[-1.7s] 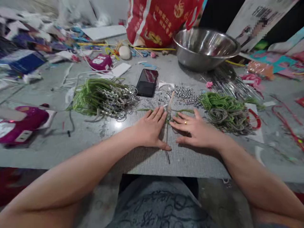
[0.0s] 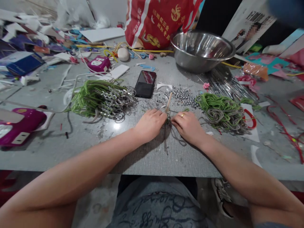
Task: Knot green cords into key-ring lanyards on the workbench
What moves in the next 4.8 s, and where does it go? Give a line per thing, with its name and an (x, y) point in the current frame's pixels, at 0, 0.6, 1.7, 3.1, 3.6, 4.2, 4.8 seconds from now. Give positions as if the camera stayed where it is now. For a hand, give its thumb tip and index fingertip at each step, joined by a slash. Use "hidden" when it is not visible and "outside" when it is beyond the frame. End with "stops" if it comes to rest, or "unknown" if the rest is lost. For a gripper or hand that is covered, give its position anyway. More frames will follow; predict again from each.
left hand: (160, 120)/(161, 123) (161, 124)/(161, 125) (165, 127)/(161, 122) (158, 127)/(158, 128) (155, 120)/(160, 120) (158, 133)/(159, 136) (161, 126)/(163, 128)
right hand: (171, 122)/(172, 124) (171, 122)/(171, 123) (170, 126)/(172, 123) (173, 127)/(175, 128) (173, 131)/(173, 131) (171, 145)/(175, 146) (187, 98)/(182, 98)

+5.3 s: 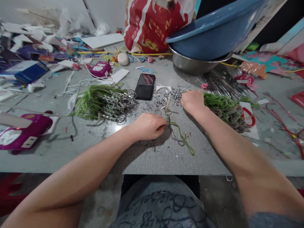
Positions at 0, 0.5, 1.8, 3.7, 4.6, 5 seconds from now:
blue plastic basin: (214, 34) (214, 34) (214, 34) hidden outside (235, 5)
left hand: (161, 127)/(163, 128) (163, 128)/(162, 128) (161, 126)/(162, 127) (159, 121)/(160, 124) (158, 117)/(159, 121) (158, 117)/(159, 121)
right hand: (184, 98)/(183, 101) (170, 128)/(167, 129) (184, 131)/(180, 134) unknown

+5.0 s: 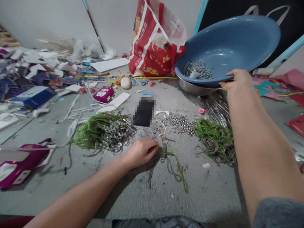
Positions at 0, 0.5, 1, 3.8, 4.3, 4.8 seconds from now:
blue plastic basin: (226, 51) (201, 56) (175, 63) (193, 79) (193, 79) (191, 70)
stainless steel bowl: (198, 89) (198, 89) (198, 89) hidden hidden (252, 93)
small white thread spool: (194, 75) (176, 82) (157, 91) (180, 88) (180, 88) (178, 91)
left hand: (156, 147)/(157, 150) (156, 144)/(158, 145) (156, 143)/(158, 142) (156, 144)/(157, 146) stops

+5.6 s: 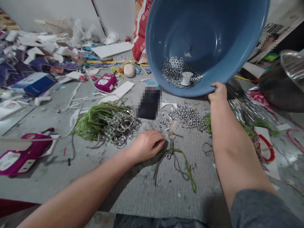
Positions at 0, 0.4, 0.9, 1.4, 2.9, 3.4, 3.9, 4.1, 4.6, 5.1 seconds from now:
blue plastic basin: (205, 37) (209, 36) (209, 35) (204, 36) (200, 35) (201, 48) stops
small white thread spool: (187, 79) (190, 80) (193, 86) (205, 111) stops
right hand: (212, 85)/(216, 83) (213, 86)/(219, 83) (214, 86)/(220, 82) (214, 86)/(219, 81) (218, 74)/(215, 76) (243, 63)/(221, 81) (172, 102)/(171, 97) (175, 105)/(175, 102) (165, 101)/(167, 98) (189, 102)/(184, 103)

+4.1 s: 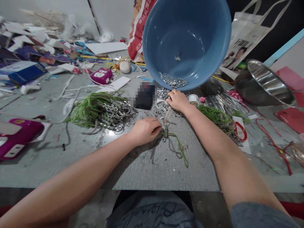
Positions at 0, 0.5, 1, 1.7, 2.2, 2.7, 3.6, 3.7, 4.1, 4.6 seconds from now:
left hand: (159, 128)/(158, 131) (158, 128)/(158, 130) (159, 128)/(158, 130) (159, 132)/(156, 132) (158, 138)/(161, 140) (157, 139)/(160, 140) (159, 138)/(164, 140) (158, 136)/(163, 137) (158, 133)/(164, 135) (158, 134)/(165, 133)
right hand: (168, 99)/(167, 97) (159, 96)/(160, 94) (179, 96)/(176, 97) (174, 131)/(172, 133) (166, 139)/(169, 141) (166, 140)/(171, 136) (169, 137)/(168, 136) (171, 134)/(168, 132) (169, 137)/(168, 137) (171, 137)/(169, 137)

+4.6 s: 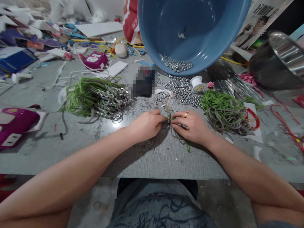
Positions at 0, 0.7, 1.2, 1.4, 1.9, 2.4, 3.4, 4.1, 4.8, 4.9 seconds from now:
left hand: (159, 122)/(166, 121) (158, 127)/(163, 128) (163, 128)/(165, 129) (170, 127)/(168, 126) (170, 122)/(167, 125) (173, 123)/(163, 130) (160, 126)/(164, 127) (163, 127)/(165, 128) (162, 127)/(164, 130) (159, 127)/(162, 131)
right hand: (173, 125)/(170, 125) (198, 132)/(191, 135) (195, 132)/(195, 137) (187, 121)/(188, 124) (176, 124)/(178, 126) (175, 124)/(171, 127) (174, 129)/(174, 132) (172, 127)/(171, 131) (169, 128)/(169, 128) (169, 129)/(169, 128)

